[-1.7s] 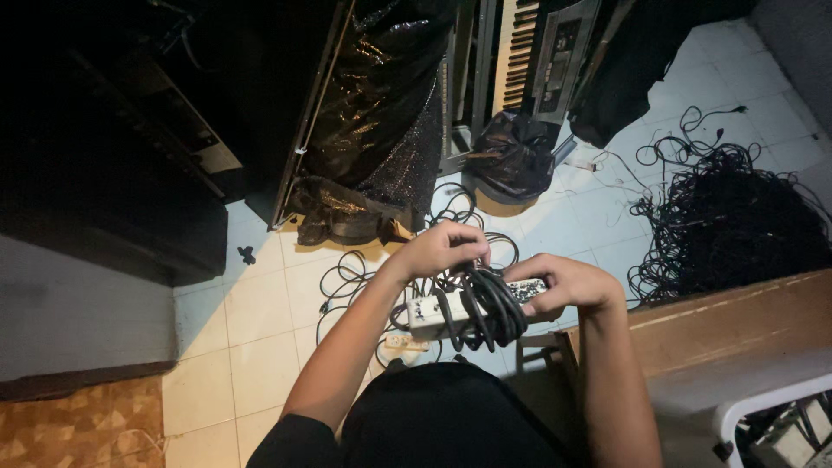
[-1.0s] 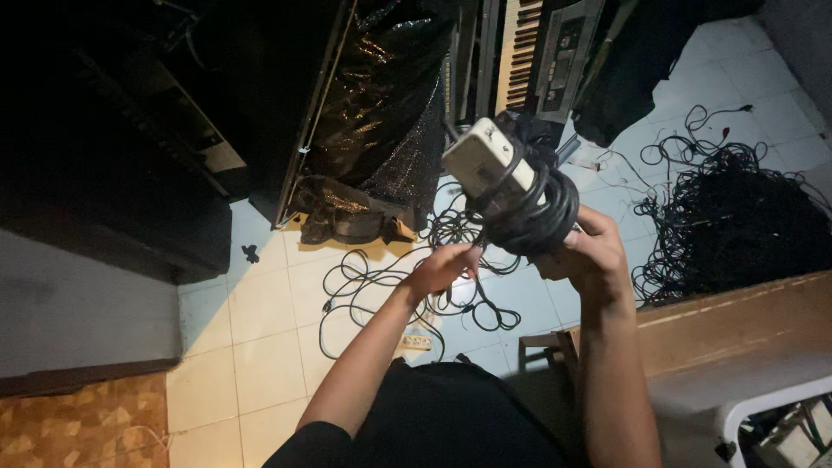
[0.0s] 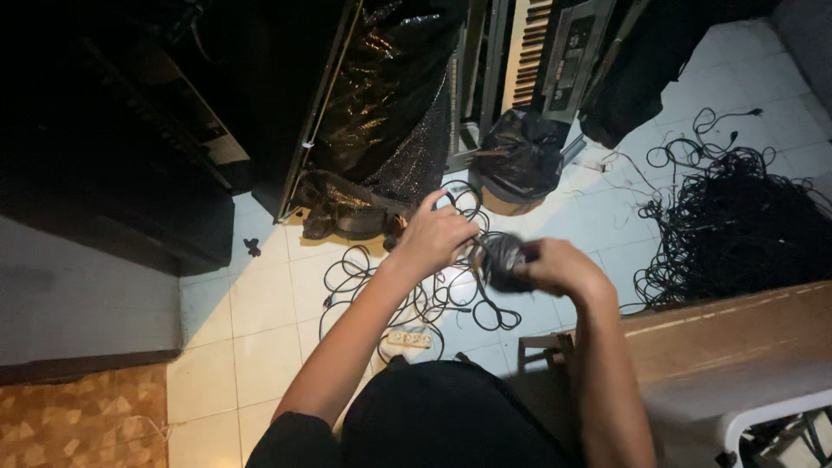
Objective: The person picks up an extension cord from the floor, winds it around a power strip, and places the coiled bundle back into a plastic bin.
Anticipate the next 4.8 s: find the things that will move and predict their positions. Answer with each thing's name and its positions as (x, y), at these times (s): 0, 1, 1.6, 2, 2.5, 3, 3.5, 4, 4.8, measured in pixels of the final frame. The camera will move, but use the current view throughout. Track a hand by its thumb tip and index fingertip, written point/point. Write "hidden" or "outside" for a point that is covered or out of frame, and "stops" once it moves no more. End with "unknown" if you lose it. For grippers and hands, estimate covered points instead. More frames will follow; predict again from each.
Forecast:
white power strip with black cord: (503, 263) (544, 240) (609, 208) (536, 228) (515, 236) (533, 198) (490, 286) (504, 291) (509, 205)
left hand: (467, 243)/(473, 236) (390, 250)/(382, 265) (375, 275)/(372, 273) (498, 259)/(498, 231) (521, 269)/(527, 237) (469, 269)/(451, 266) (469, 256)/(457, 235) (480, 242)/(475, 248) (482, 255)/(478, 257)
right hand: (518, 272)/(523, 262) (605, 254)/(580, 235) (665, 246)/(646, 228) (598, 267)/(572, 225) (570, 272)/(556, 240) (543, 226)/(559, 208) (535, 299)/(517, 287) (560, 299)/(529, 276) (539, 230)/(535, 219)

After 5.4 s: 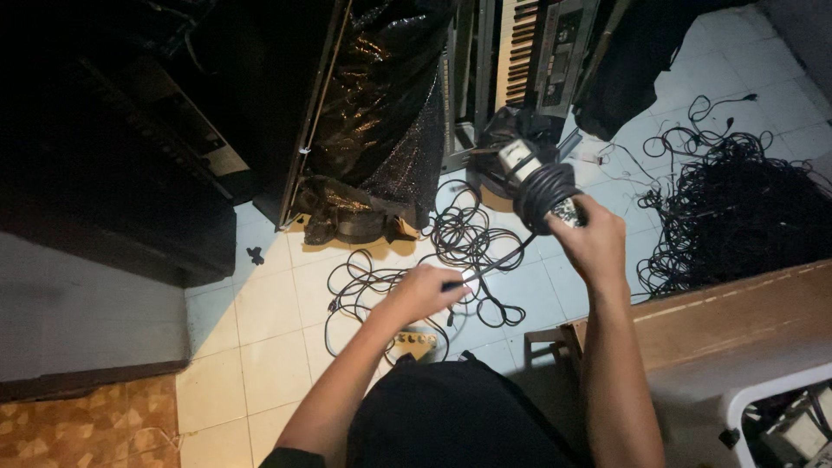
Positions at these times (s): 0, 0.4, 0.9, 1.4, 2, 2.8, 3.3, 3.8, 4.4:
white power strip with black cord: (539, 190) (506, 239) (499, 282) (502, 249) (540, 186) (505, 269) (506, 288) (523, 236) (571, 162)
left hand: (469, 292)/(463, 290) (469, 248)/(466, 232) (473, 240)/(479, 235) (456, 213)/(465, 218) (482, 262)/(479, 277) (486, 254)/(464, 256) (487, 226)/(474, 246) (464, 232)/(469, 248) (454, 270)/(452, 289)
right hand: (549, 215)/(566, 199) (532, 257)/(536, 231) (547, 286)/(525, 274) (549, 257)/(528, 241) (575, 209)/(563, 200) (539, 275)/(528, 251) (558, 286)/(531, 266) (583, 246)/(551, 223) (600, 207)/(594, 190)

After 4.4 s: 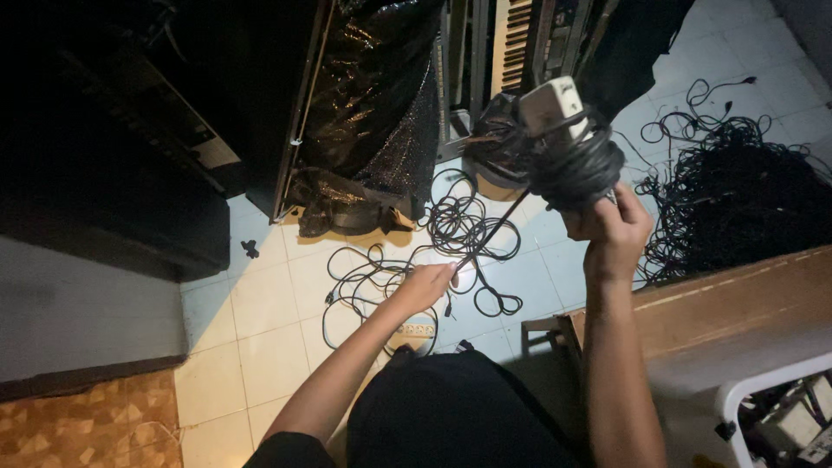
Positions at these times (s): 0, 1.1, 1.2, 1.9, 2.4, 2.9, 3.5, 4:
white power strip with black cord: (572, 156) (487, 287) (487, 284) (508, 228) (537, 180) (539, 193) (498, 252) (504, 249)
left hand: (453, 265)/(451, 284) (481, 210)/(475, 216) (477, 205)/(468, 216) (442, 229)/(453, 233) (457, 318)/(449, 319) (433, 260)/(431, 252) (482, 204)/(486, 197) (470, 210)/(478, 218)
right hand: (601, 202)/(595, 185) (534, 288)/(511, 263) (537, 284)/(513, 259) (561, 238)/(541, 219) (567, 211)/(571, 191) (555, 215)/(574, 196) (540, 260)/(529, 237) (556, 253)/(536, 231)

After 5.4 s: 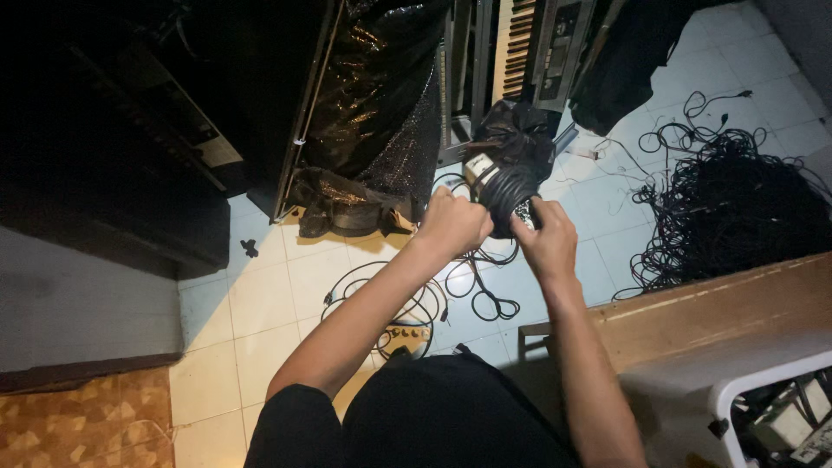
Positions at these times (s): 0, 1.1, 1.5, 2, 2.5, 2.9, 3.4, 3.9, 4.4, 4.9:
white power strip with black cord: (503, 195) (501, 289) (518, 243) (563, 156) (505, 225) (484, 287) (505, 292) (526, 184) (530, 178) (494, 249)
left hand: (488, 220)/(468, 230) (486, 216)/(479, 233) (463, 227)/(467, 215) (472, 228)/(465, 254) (495, 226)/(481, 225) (503, 213)/(493, 216) (496, 199)/(488, 217) (477, 222)/(483, 212) (500, 257)/(484, 260) (502, 234)/(479, 238)
right hand: (514, 217)/(532, 199) (546, 281)/(523, 263) (575, 244)/(549, 229) (593, 184)/(597, 166) (528, 228)/(538, 213) (522, 276)/(509, 260) (555, 273)/(525, 260) (583, 202)/(557, 203) (549, 199)/(561, 190) (520, 242)/(520, 236)

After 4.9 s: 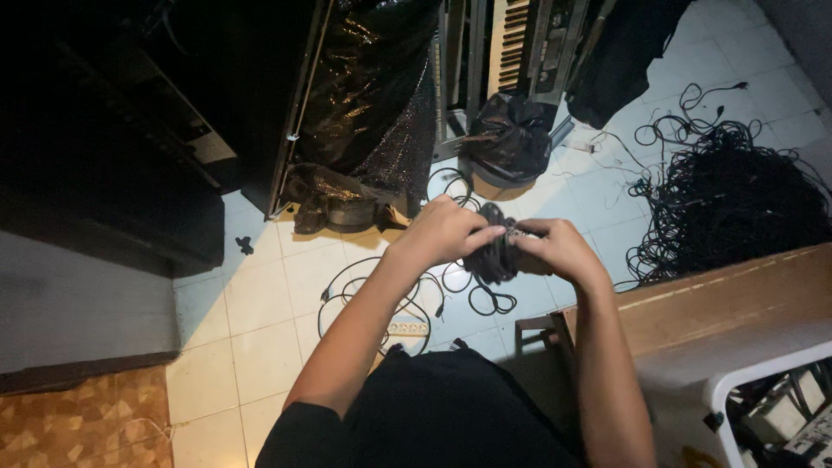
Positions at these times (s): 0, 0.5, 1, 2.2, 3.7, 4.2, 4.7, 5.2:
white power strip with black cord: (491, 247) (490, 298) (503, 272) (507, 195) (515, 177) (507, 199) (495, 236) (477, 292)
left hand: (499, 232)/(477, 236) (485, 214)/(466, 229) (472, 205)/(461, 230) (487, 236)/(465, 242) (473, 255)/(479, 248) (489, 251)/(472, 249) (498, 234)/(474, 232) (485, 192)/(477, 201)
right hand: (517, 239)/(518, 233) (527, 284)/(509, 269) (559, 259)/(528, 246) (530, 213)/(543, 197) (560, 202)/(552, 182) (532, 215)/(544, 200) (513, 239)/(520, 221) (514, 286)/(499, 266)

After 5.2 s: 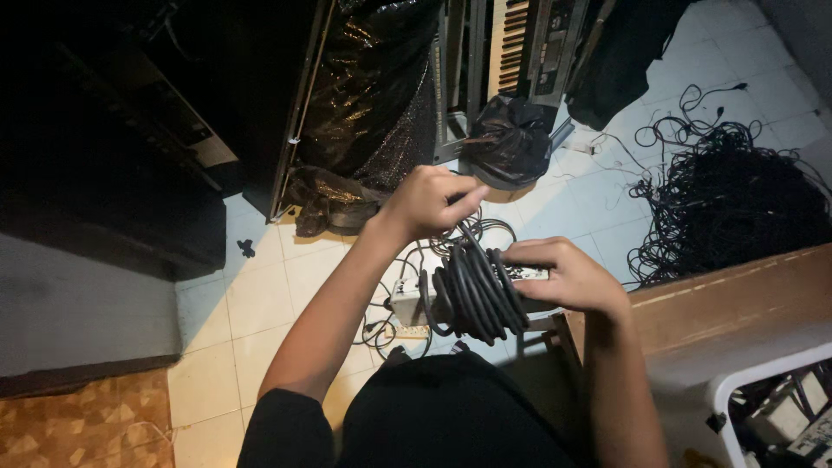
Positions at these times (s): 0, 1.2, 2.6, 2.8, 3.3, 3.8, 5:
white power strip with black cord: (476, 292) (523, 170) (502, 259) (512, 212) (548, 160) (471, 282) (513, 175)
left hand: (483, 193)/(475, 202) (468, 260)/(457, 268) (463, 215)/(472, 216) (464, 242)/(465, 237) (469, 249)/(462, 267) (487, 235)/(473, 234) (472, 248)/(477, 236)
right hand: (513, 287)/(498, 267) (544, 198)/(563, 179) (553, 248)/(534, 240) (570, 218)/(553, 222) (561, 197)/(577, 182) (499, 271)/(494, 261) (561, 190)/(544, 191)

